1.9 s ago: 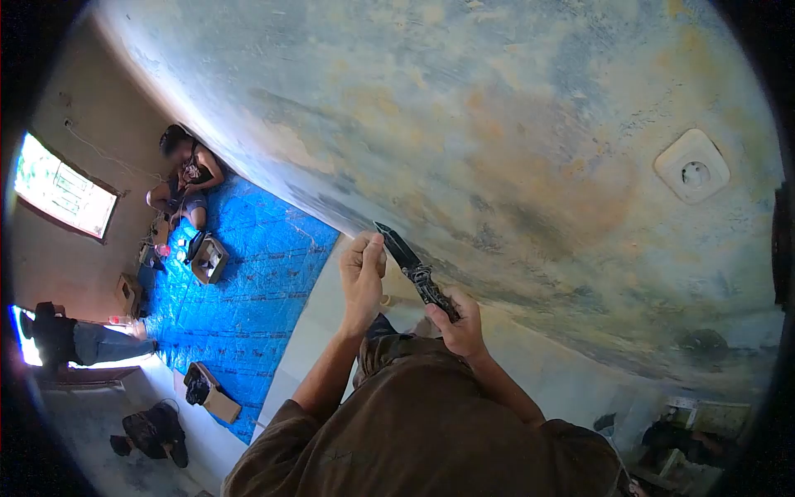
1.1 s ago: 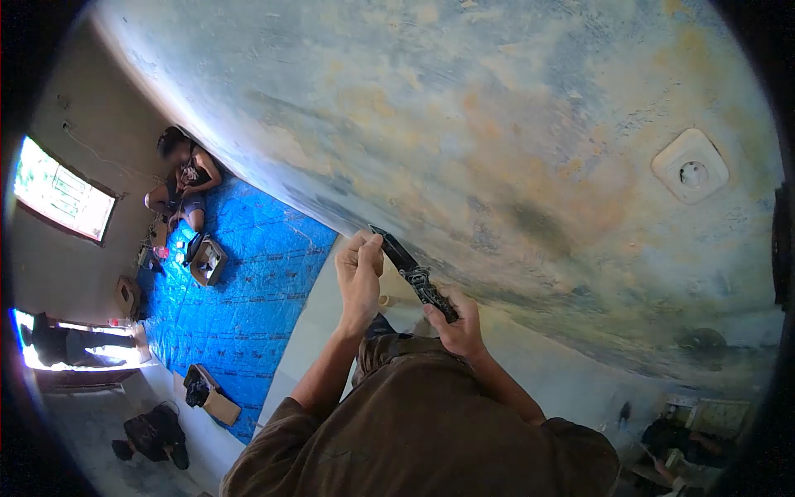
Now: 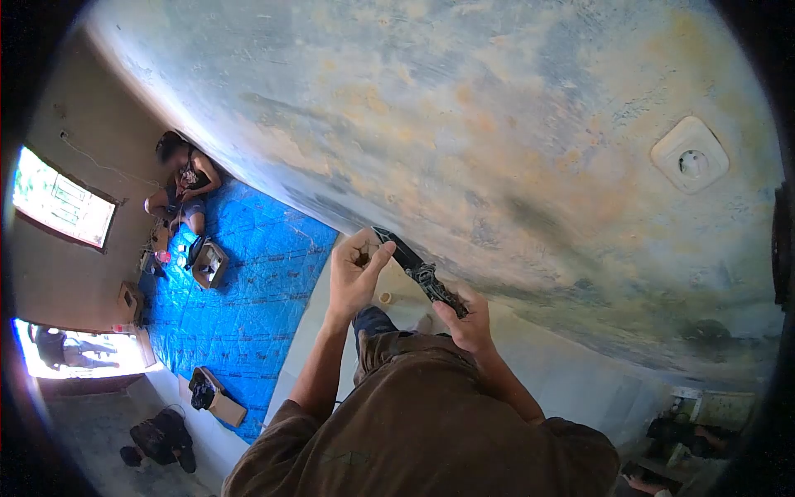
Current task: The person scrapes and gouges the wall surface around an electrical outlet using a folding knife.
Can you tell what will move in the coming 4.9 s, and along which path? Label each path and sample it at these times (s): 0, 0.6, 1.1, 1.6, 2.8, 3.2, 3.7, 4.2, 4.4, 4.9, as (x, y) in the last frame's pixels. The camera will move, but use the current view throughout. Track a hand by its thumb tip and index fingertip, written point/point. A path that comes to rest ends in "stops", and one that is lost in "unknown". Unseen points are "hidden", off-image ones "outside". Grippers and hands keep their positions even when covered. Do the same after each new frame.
black folding knife: (422, 275) (421, 274) (429, 272) (431, 269) (415, 270) (385, 246) (305, 183) (254, 181) (240, 201) (232, 179)
left hand: (390, 244)/(374, 262) (397, 244)/(376, 261) (394, 237)/(383, 257) (404, 246)/(384, 259) (378, 230)/(371, 259) (351, 210)/(351, 228) (277, 147)/(272, 174) (228, 154)/(220, 176) (219, 173)/(212, 196) (203, 155)/(202, 182)
right hand: (435, 304)/(438, 297) (434, 303)/(439, 303) (441, 303)/(444, 301) (443, 299)/(446, 298) (428, 301)/(429, 295) (396, 281)/(405, 278) (323, 212)/(336, 214) (269, 213)/(278, 211) (246, 238)/(261, 228) (242, 216)/(265, 215)

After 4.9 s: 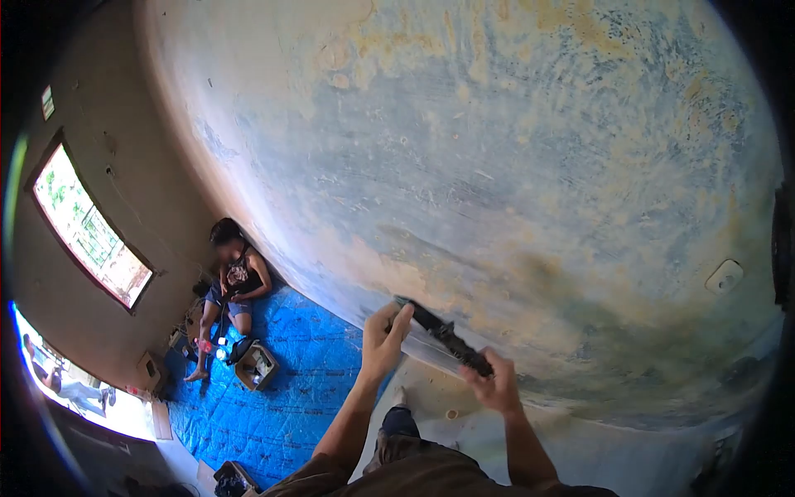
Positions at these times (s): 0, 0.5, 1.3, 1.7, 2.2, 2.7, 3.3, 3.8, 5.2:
black folding knife: (445, 334) (395, 132) (384, 110) (388, 123) (387, 132) (383, 119) (382, 122) (376, 108) (380, 118)
left hand: (408, 306)/(401, 332) (361, 99)/(360, 128) (357, 80)/(351, 104) (360, 92)/(354, 117) (360, 97)/(354, 122) (358, 86)/(355, 107) (355, 87)/(351, 110) (350, 74)/(349, 94) (357, 79)/(355, 99)
right hand: (461, 369)/(473, 366) (404, 175)/(434, 186) (393, 150)/(420, 161) (398, 168)/(421, 177) (390, 176)/(415, 187) (384, 163)/(410, 177) (388, 164)/(409, 179) (382, 149)/(404, 165) (379, 163)/(403, 178)

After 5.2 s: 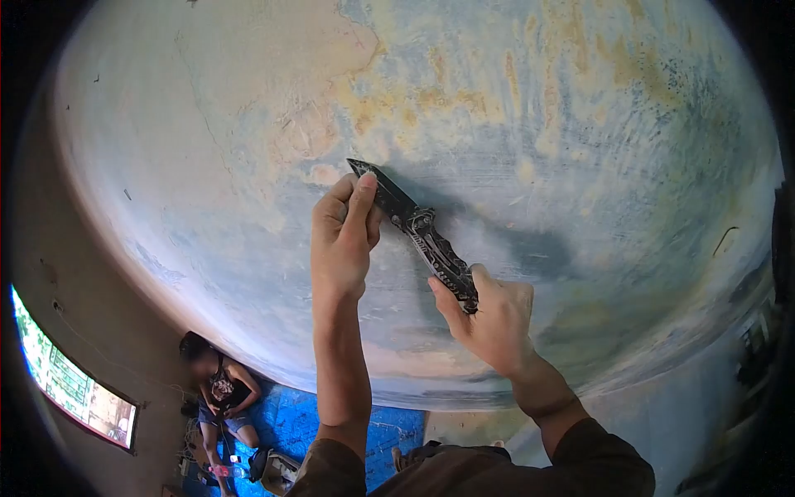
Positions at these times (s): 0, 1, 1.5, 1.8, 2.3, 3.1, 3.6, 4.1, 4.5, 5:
black folding knife: (419, 227) (426, 220) (423, 217) (429, 184) (433, 191) (441, 175) (436, 184) (436, 177) (441, 165) (449, 173)
left hand: (367, 172)/(373, 207) (376, 158)/(383, 195) (372, 152)/(380, 189) (372, 115)/(385, 150) (377, 122)/(388, 160) (383, 110)/(396, 149) (380, 123)/(396, 156) (378, 113)/(396, 149) (386, 101)/(401, 134) (399, 102)/(408, 137)
right hand: (432, 289)/(466, 297) (432, 283)/(466, 297) (431, 282)/(467, 292) (439, 250)/(476, 265) (443, 257)/(481, 272) (460, 246)/(488, 261) (456, 252)/(483, 268) (456, 247)/(483, 264) (455, 238)/(482, 253) (461, 243)/(486, 258)

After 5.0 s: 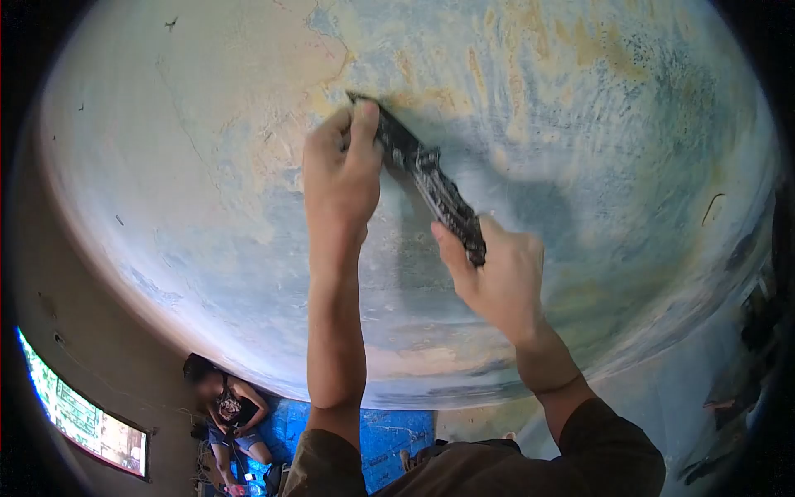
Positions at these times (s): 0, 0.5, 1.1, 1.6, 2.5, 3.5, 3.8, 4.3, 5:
black folding knife: (424, 168) (462, 156) (456, 165) (458, 176) (472, 155) (467, 140) (463, 172) (456, 168) (476, 186)
left hand: (371, 105)/(382, 138) (415, 88)/(418, 128) (407, 101)/(415, 136) (410, 116)/(416, 149) (422, 94)/(421, 130) (418, 71)/(416, 114) (415, 105)/(411, 145) (408, 100)/(403, 143) (437, 119)/(429, 158)
right hand: (443, 233)/(469, 247) (476, 224)/(495, 238) (458, 238)/(491, 254) (462, 247)/(491, 264) (483, 224)/(500, 238) (475, 207)/(497, 227) (467, 240)/(497, 257) (456, 236)/(487, 252) (478, 252)/(495, 263)

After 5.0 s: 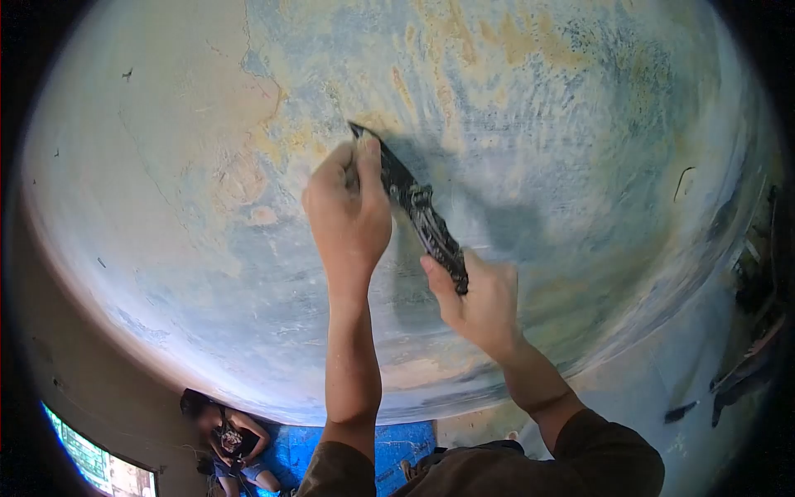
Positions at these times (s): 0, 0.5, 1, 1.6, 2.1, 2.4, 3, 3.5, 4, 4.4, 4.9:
black folding knife: (416, 201) (421, 196) (414, 194) (424, 210) (422, 211) (425, 198) (444, 208) (452, 182) (452, 179) (459, 176) (489, 169)
left hand: (368, 143)/(367, 180) (371, 134)/(372, 171) (362, 131)/(370, 169) (373, 148)/(383, 180) (376, 147)/(380, 184) (378, 132)/(383, 170) (399, 144)/(398, 176) (409, 110)/(406, 143) (409, 110)/(406, 148) (417, 104)/(412, 136) (452, 100)/(447, 129)
right hand: (427, 265)/(449, 273) (433, 262)/(453, 273) (426, 262)/(449, 272) (438, 276)/(460, 285) (427, 281)/(458, 293) (428, 267)/(459, 281) (454, 268)/(468, 282) (452, 251)/(480, 266) (463, 247)/(478, 257) (466, 241)/(480, 255) (486, 233)/(502, 253)

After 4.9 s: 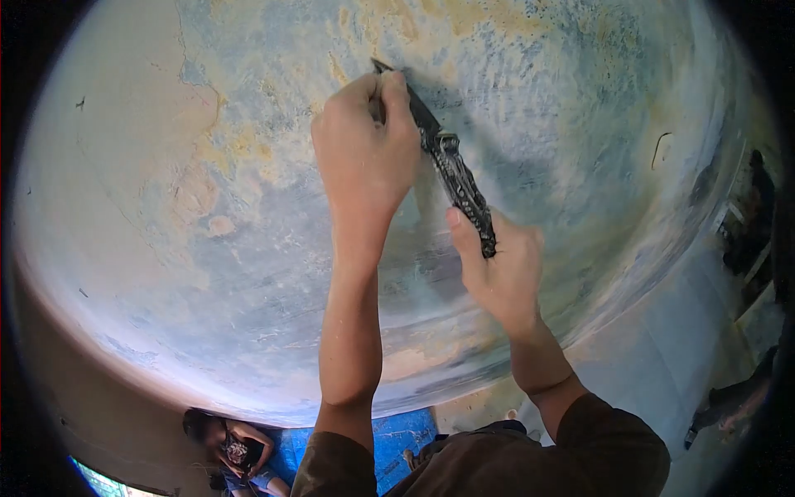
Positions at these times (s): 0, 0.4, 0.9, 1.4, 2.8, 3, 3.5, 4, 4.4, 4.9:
black folding knife: (441, 149) (442, 156) (445, 169) (446, 159) (449, 175) (448, 197) (449, 179) (456, 155) (447, 185) (449, 173)
left hand: (394, 80)/(392, 112) (395, 88)/(396, 119) (400, 100)/(396, 132) (402, 90)/(400, 122) (403, 109)/(400, 139) (407, 128)/(407, 154) (411, 110)/(406, 138) (421, 84)/(410, 118) (408, 115)/(404, 149) (407, 104)/(406, 131)
right hand: (445, 219)/(466, 237) (451, 223)/(466, 242) (447, 239)/(464, 258) (455, 223)/(466, 241) (452, 242)/(467, 256) (446, 264)/(463, 274) (457, 242)/(470, 260) (456, 224)/(472, 239) (450, 249)/(465, 265) (448, 240)/(466, 254)

